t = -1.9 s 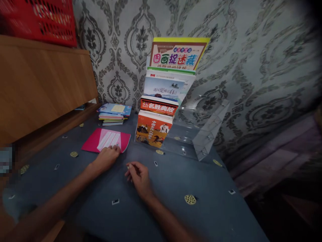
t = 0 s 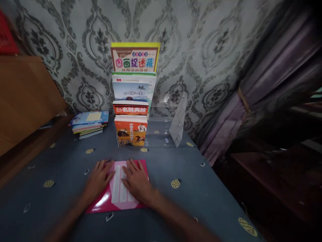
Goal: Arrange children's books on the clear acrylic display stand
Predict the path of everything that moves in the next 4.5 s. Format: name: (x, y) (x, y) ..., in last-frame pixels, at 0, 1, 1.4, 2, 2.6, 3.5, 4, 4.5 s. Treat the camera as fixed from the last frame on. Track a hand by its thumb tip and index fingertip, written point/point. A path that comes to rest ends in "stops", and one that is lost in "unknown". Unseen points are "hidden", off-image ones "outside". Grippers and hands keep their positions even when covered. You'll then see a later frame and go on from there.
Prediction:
pink picture puzzle book: (119, 185) (128, 188) (128, 188) (128, 188) (125, 186) (134, 194) (136, 196) (138, 180)
left hand: (112, 170)/(114, 162) (118, 173)/(120, 165) (112, 176)/(113, 166) (105, 185)/(104, 177) (104, 217)/(109, 206) (126, 215)/(120, 199) (128, 220)/(132, 199) (127, 191)/(122, 196)
right hand: (121, 180)/(121, 167) (128, 185)/(135, 165) (136, 182)/(142, 164) (134, 184)/(133, 170) (103, 204)/(93, 196) (135, 187)/(135, 171) (150, 202)/(145, 185) (163, 200)/(156, 183)

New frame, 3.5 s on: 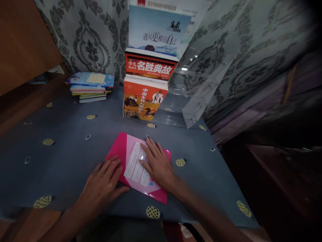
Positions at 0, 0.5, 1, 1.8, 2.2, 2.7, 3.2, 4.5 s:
pink picture puzzle book: (138, 165) (140, 167) (144, 154) (122, 147) (126, 155) stops
left hand: (128, 183)/(122, 168) (129, 186)/(135, 169) (132, 163)/(126, 165) (103, 141)/(110, 147) (104, 150)/(100, 155) (107, 154)/(111, 144) (108, 154)/(111, 145) (144, 193)/(157, 183)
right hand: (139, 159)/(140, 144) (153, 175)/(150, 159) (170, 176)/(162, 159) (139, 150)/(134, 149) (140, 148)/(144, 154) (92, 154)/(92, 140) (116, 135)/(118, 126) (134, 126)/(129, 122)

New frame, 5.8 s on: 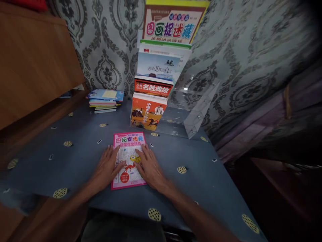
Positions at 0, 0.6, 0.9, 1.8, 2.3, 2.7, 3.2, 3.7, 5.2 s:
pink picture puzzle book: (129, 159) (135, 149) (135, 148) (135, 150) (137, 154) (137, 154) (140, 154) (145, 155) (200, 127)
left hand: (123, 161)/(119, 147) (125, 139)/(126, 139) (122, 135)/(124, 137) (121, 135)/(128, 135) (122, 137)/(126, 136) (122, 137)/(128, 137) (133, 149)/(129, 138) (132, 148)/(133, 145) (178, 134)/(175, 132)
right hand: (135, 163)/(135, 151) (143, 152)/(150, 138) (147, 144)/(142, 141) (150, 144)/(146, 140) (152, 146)/(146, 142) (152, 147)/(147, 143) (151, 152)/(147, 141) (155, 151)/(150, 142) (209, 133)/(190, 128)

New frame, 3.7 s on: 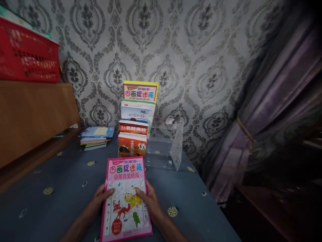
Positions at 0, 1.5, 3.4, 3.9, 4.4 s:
pink picture puzzle book: (126, 196) (161, 163) hidden hidden (172, 107)
left hand: (115, 189)/(118, 184) (151, 171)/(153, 167) unknown
right hand: (136, 190)/(134, 179) (174, 168)/(164, 162) unknown

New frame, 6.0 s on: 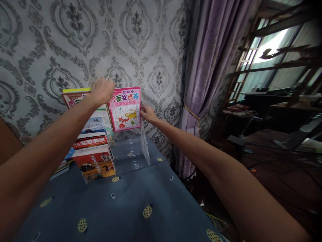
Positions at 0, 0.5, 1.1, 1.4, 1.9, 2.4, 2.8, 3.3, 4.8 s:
left hand: (113, 89)/(112, 91) (117, 88)/(114, 89) (119, 89)/(116, 91) (115, 93)/(115, 93) (113, 91)/(115, 92) (118, 92)/(116, 92) (121, 94)/(118, 92) (122, 98)/(119, 96) (70, 158)/(69, 156)
right hand: (139, 112)/(137, 111) (139, 113)/(138, 110) (141, 114)/(138, 110) (138, 111)/(136, 110) (138, 110)/(135, 109) (139, 110)/(137, 109) (140, 112)/(139, 110) (144, 114)/(143, 111) (87, 216)/(88, 222)

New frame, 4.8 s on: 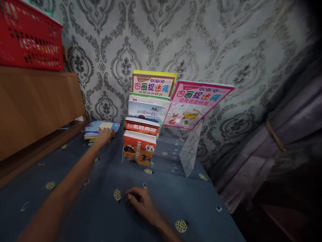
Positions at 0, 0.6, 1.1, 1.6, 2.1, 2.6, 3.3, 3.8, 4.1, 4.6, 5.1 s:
blue fairy tale book: (102, 126) (87, 147) (105, 205) (107, 205) (105, 205) (105, 205) (105, 205) (106, 200) (117, 220) (126, 227) (129, 227)
left hand: (114, 133)/(113, 132) (94, 161)/(98, 157) (131, 241)/(136, 223) (107, 193)/(111, 180) (95, 186)/(100, 174) (95, 187)/(97, 175) (110, 241)/(117, 205) (104, 233)/(108, 221) (107, 233)/(105, 238) (111, 200)/(111, 208) (111, 194)/(114, 185)
right hand: (126, 194)/(123, 198) (126, 195)/(124, 198) (140, 185)/(134, 188) (127, 198)/(122, 188) (92, 210)/(98, 186) (122, 200)/(127, 182) (124, 207)/(126, 187) (125, 231)/(124, 211) (138, 233)/(139, 216) (154, 203)/(147, 205) (132, 205)/(128, 205)

